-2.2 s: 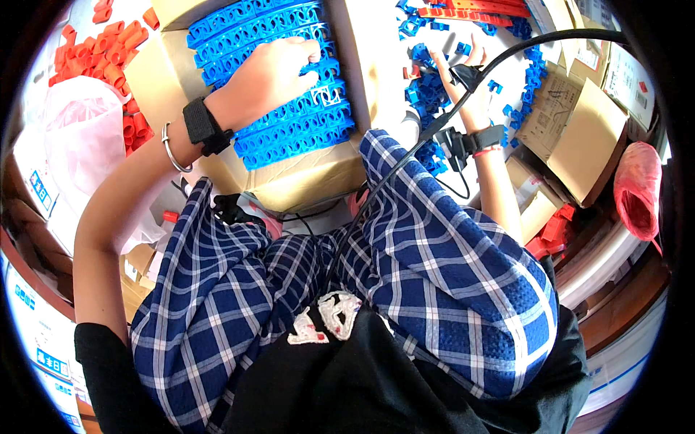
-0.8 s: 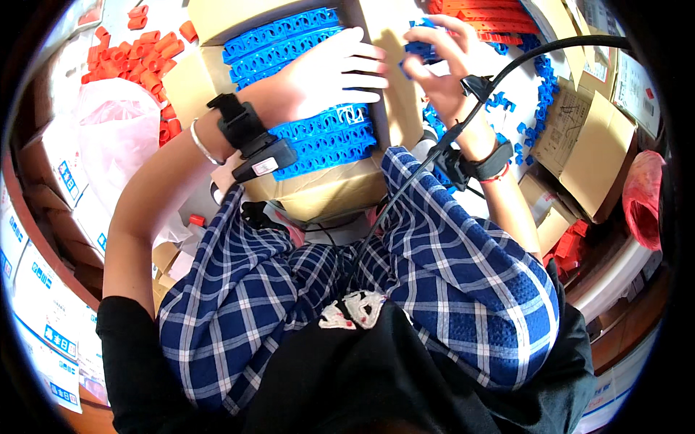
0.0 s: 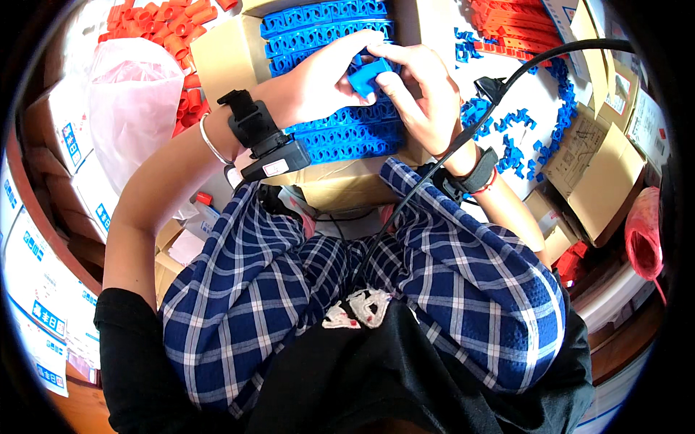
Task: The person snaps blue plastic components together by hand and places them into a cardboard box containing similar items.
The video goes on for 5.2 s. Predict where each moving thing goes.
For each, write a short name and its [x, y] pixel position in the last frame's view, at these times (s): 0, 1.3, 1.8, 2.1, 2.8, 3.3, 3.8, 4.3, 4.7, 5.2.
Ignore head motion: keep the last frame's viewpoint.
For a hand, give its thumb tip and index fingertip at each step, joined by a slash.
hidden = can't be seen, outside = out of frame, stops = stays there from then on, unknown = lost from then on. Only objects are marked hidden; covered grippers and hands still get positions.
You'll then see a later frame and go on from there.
handful of blue plastic clips: [367, 76] [353, 74] [353, 75] [360, 82] [360, 97] [362, 99] [359, 96] [362, 99] stops
blue plastic clip: hidden [378, 69] [382, 64] [392, 71] [390, 76] [395, 61] [392, 61] [393, 72] [393, 71] [398, 65]
left hand: [371, 64]/[384, 41] [379, 89]/[361, 71] [382, 88]/[369, 83] [385, 78]/[382, 76] [381, 80]/[385, 90] [382, 59]/[387, 100] [376, 56]/[386, 82] [381, 69]/[388, 84] [382, 70]/[387, 83] [381, 60]/[387, 83]
right hand: [377, 81]/[374, 52] [391, 65]/[391, 63] [385, 75]/[383, 63] [391, 79]/[384, 47] [386, 91]/[374, 59] [390, 75]/[386, 51] [382, 78]/[385, 47] [378, 87]/[385, 50] [380, 86]/[383, 50] [386, 81]/[392, 46]

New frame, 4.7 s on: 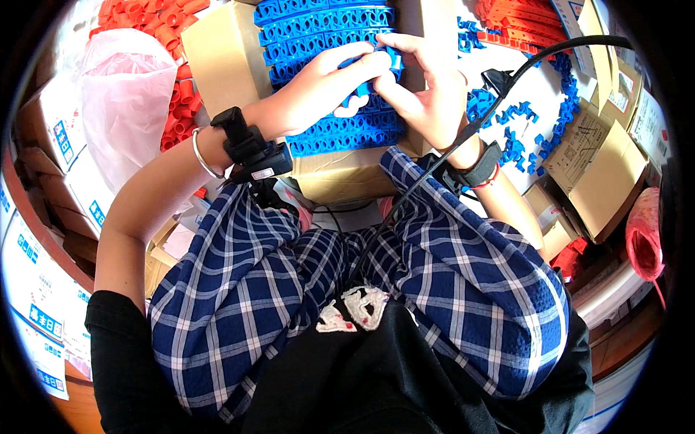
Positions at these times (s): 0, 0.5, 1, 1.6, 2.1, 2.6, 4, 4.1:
handful of blue plastic clips: [357, 88] [362, 85] [360, 82] [361, 83] [354, 83] [355, 71] [275, 61] [275, 61]
blue plastic clip: [392, 60] [397, 53] [387, 58] [390, 56] [393, 77] [381, 49] [343, 59] [344, 59]
left hand: [380, 58]/[386, 72] [379, 48]/[385, 71] [384, 60]/[382, 77] [385, 62]/[385, 78] [380, 74]/[385, 67] [374, 55]/[371, 69] [282, 28]/[284, 53] [282, 27]/[284, 52]
right hand: [377, 75]/[382, 37] [384, 69]/[390, 33] [381, 75]/[383, 41] [389, 74]/[385, 41] [391, 80]/[400, 78] [388, 58]/[378, 26] [333, 67]/[338, 51] [330, 67]/[337, 51]

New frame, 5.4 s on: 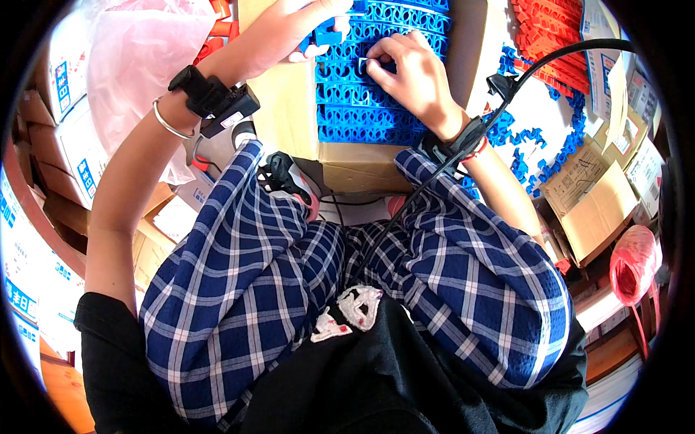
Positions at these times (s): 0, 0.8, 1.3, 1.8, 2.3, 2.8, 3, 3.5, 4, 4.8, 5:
handful of blue plastic clips: [324, 36] [326, 38] [328, 38] [336, 38] [333, 33] [332, 35] [333, 37] [334, 35] [334, 36] [343, 48] [354, 65]
blue plastic clip: [357, 7] [357, 8] [359, 9] [373, 37] [376, 42] [367, 65] [370, 65] [372, 66] [372, 66] hidden hidden
left hand: outside/[331, 29] [341, 1]/[331, 32] [342, 3]/[332, 32] [361, 39]/[356, 39] [365, 54]/[351, 52] [356, 24]/[344, 40] [358, 23]/[346, 42] [361, 22]/[345, 43] [362, 23]/[346, 43] [364, 14]/[357, 42] [363, 8]/[371, 54]
right hand: [373, 63]/[377, 58] [377, 72]/[383, 66] [377, 73]/[378, 63] [382, 45]/[373, 13] [382, 47]/[371, 41] [358, 66]/[362, 56] [359, 65]/[363, 58] [363, 67]/[369, 64] [363, 66]/[369, 64] [355, 59]/[374, 15] [361, 55]/[371, 23]

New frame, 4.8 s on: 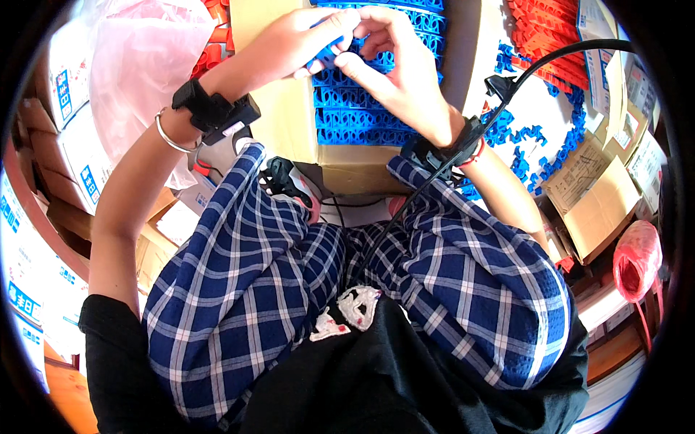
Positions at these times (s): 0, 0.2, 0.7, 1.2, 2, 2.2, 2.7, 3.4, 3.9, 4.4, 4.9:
handful of blue plastic clips: [325, 52] [337, 68] [335, 68] [310, 38] [306, 37] [306, 37] hidden hidden hidden hidden hidden
blue plastic clip: hidden [343, 47] [359, 36] [338, 61] [339, 70] [342, 70] hidden hidden hidden hidden hidden
blue plastic clip: hidden hidden hidden hidden hidden hidden [337, 48] [437, 19] [484, 53] [482, 63] [478, 65]
left hand: [343, 17]/[339, 45] [342, 11]/[354, 56] [344, 12]/[342, 55] outside/[327, 19] [330, 0]/[332, 21] outside/[331, 21] [342, 10]/[344, 30] [418, 5]/[419, 19] [405, 73]/[403, 60] [409, 75]/[405, 64] [412, 72]/[403, 66]
right hand: [335, 63]/[353, 17] [341, 59]/[351, 25] [349, 55]/[364, 28] [334, 70]/[339, 51] [333, 75]/[338, 64] [335, 72]/[340, 63] [337, 64]/[351, 30] [444, 35]/[434, 32] [487, 51]/[479, 52] [487, 64]/[481, 64] [484, 70]/[481, 68]

